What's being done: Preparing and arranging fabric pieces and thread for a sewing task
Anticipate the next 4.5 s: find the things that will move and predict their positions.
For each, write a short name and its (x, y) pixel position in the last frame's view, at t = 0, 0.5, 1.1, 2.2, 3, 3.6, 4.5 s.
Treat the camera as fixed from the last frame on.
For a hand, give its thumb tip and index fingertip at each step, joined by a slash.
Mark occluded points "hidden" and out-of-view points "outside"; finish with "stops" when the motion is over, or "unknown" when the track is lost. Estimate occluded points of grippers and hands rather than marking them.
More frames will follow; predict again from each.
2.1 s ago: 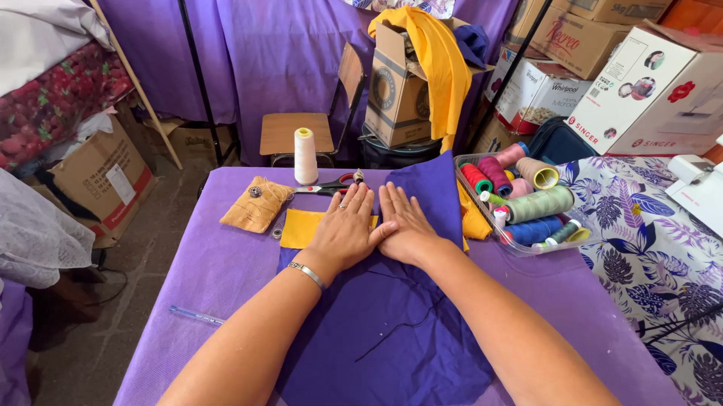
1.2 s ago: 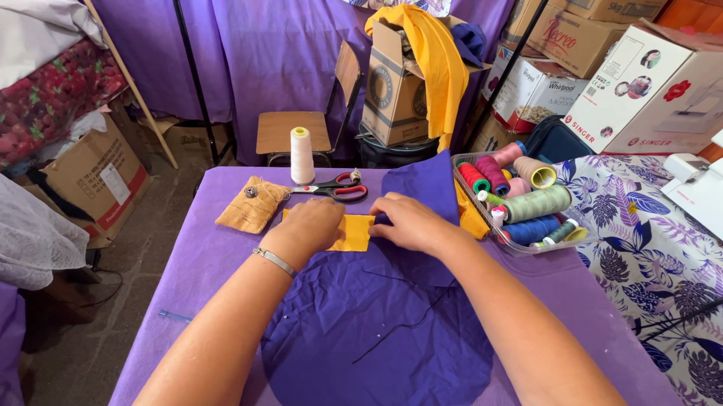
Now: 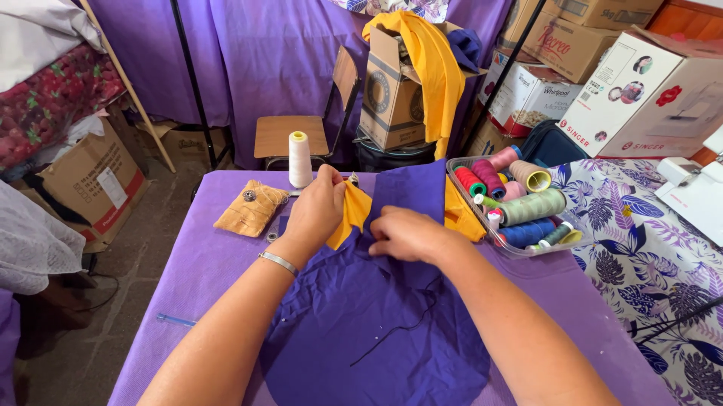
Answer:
yellow fabric strip: (350, 210) (343, 204) (294, 199) (270, 200) stops
purple fabric piece: (409, 203) (389, 210) (429, 170) (385, 198) (390, 198) (387, 209) (386, 212)
left hand: (342, 184)/(337, 184) (300, 164)/(297, 160) (262, 153)/(260, 150) (378, 169)/(376, 170) (362, 160)/(377, 155) (374, 161)/(391, 143) (377, 162)/(380, 155)
right hand: (369, 251)/(383, 245) (393, 172)/(385, 180) (468, 123)/(458, 134) (368, 194)/(371, 151) (374, 175)/(378, 166) (383, 160)/(384, 160) (381, 169)/(385, 169)

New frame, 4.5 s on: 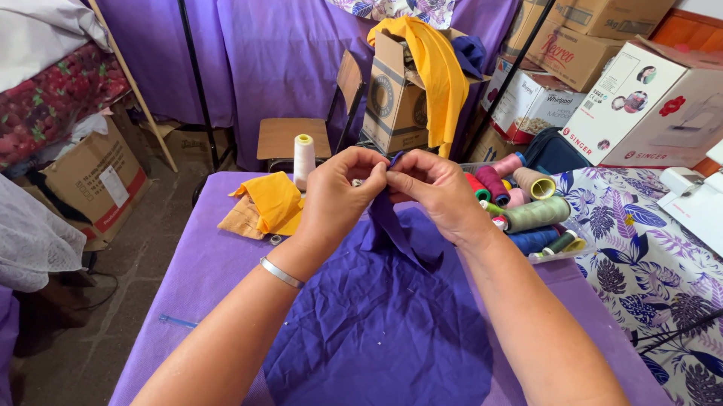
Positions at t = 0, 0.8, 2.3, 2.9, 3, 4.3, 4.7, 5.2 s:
purple fabric piece: (391, 217) (396, 216) (406, 285) (374, 313) stops
left hand: (383, 167)/(386, 160) (395, 165)/(392, 163) (350, 161)/(339, 163) (324, 232)/(319, 225) (326, 232)/(321, 223) (312, 226)/(310, 217) (311, 233)/(310, 219) (315, 232)/(314, 224)
right hand: (387, 174)/(391, 174) (400, 169)/(401, 170) (484, 211)/(459, 178) (438, 250)/(431, 243) (439, 249)/(432, 243) (435, 236)/(439, 222) (419, 241)/(417, 222) (416, 236)/(422, 228)

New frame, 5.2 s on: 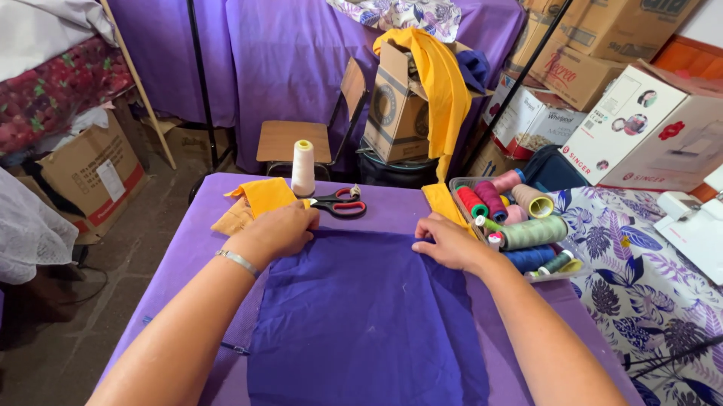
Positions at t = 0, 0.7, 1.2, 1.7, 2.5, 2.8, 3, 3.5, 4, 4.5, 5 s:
purple fabric piece: (367, 320) (366, 319) (369, 317) (366, 318) (388, 299) (385, 292) (378, 290) (371, 298) stops
left hand: (311, 240)/(310, 231) (309, 234)/(308, 225) (326, 241)/(326, 229) (323, 239)/(319, 230) (314, 219)/(312, 207) (307, 206)/(307, 195) (304, 200)/(307, 187) (303, 205)/(302, 197) (305, 217)/(301, 211) (290, 216)/(281, 218) (298, 210)/(287, 210)
right hand: (414, 249)/(420, 241) (417, 246)/(418, 237) (415, 243)/(418, 237) (417, 247)/(423, 238) (443, 215)/(446, 214) (439, 211)/(445, 209) (428, 214)/(434, 212) (421, 220)/(426, 209) (432, 219)/(431, 213) (432, 217)/(436, 213) (443, 211)/(444, 208)

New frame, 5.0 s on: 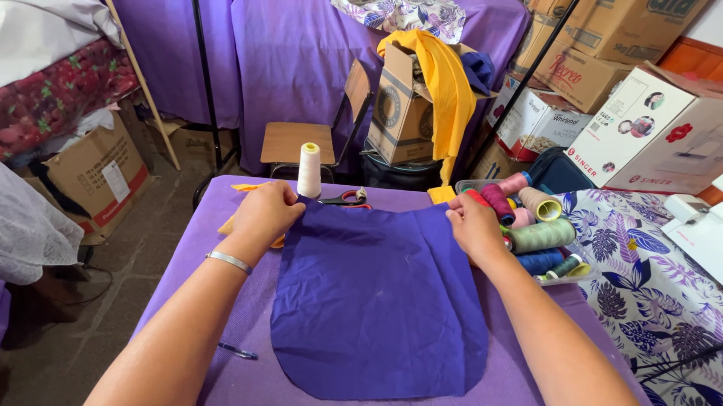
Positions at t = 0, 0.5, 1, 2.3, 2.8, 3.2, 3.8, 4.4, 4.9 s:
yellow fabric strip: (251, 188) (251, 188) (240, 201) (306, 164) (420, 206) (476, 183) (458, 238) (446, 238) (478, 185)
left hand: (303, 209)/(293, 210) (304, 208)/(295, 206) (303, 209)/(308, 207) (307, 142)/(305, 145) (408, 204)/(401, 166) (328, 261)/(339, 226) (307, 224)/(311, 226) (397, 405)/(394, 350) (430, 375)/(427, 370)
right hand: (449, 212)/(450, 208) (426, 232)/(432, 217) (318, 389)/(321, 355) (341, 275)/(347, 254) (437, 181)/(436, 170) (476, 186)/(511, 177) (483, 235)/(492, 229) (472, 246)/(461, 229) (486, 176)/(503, 180)

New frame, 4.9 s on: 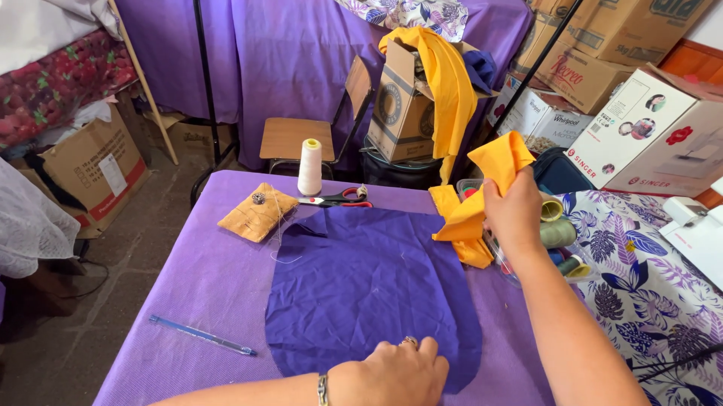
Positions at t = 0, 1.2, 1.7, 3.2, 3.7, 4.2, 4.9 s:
yellow fabric strip: (483, 186) (457, 214) stops
purple fabric piece: (373, 299) (369, 302) (373, 319) (369, 314) stops
left hand: (431, 376)/(428, 371) outside/(419, 358) (339, 227)/(340, 229) (260, 187)/(260, 184) (266, 189)/(264, 192) (270, 188)/(264, 192) (273, 194)/(268, 193)
right hand: (490, 177)/(507, 181) (399, 241)/(406, 224) (378, 255)/(382, 239) stops

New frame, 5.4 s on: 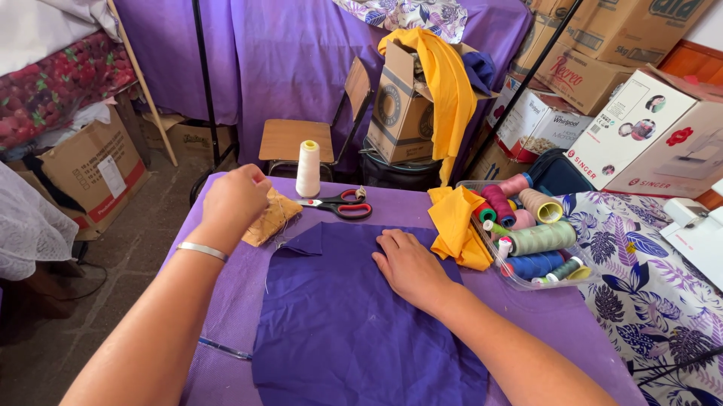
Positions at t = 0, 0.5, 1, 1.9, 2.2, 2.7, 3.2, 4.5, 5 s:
white thread cone: (308, 169) (308, 169) (308, 169) (308, 169) (308, 169) (308, 169) (310, 158) (373, 192) (387, 216)
left hand: (266, 185)/(263, 191) (292, 184)/(295, 188) (355, 217)/(358, 215) (372, 234)/(375, 234) (367, 244)/(365, 243) (364, 239)/(360, 243) (326, 169)/(327, 170) (382, 189)/(380, 181) (371, 192)/(377, 190)
right hand: (375, 255)/(378, 240) (375, 255)/(379, 240) (377, 256)/(379, 240) (390, 241)/(390, 229) (407, 220)/(403, 217) (373, 232)/(371, 222) (375, 242)/(373, 230) (359, 227)/(380, 184) (362, 234)/(371, 203)

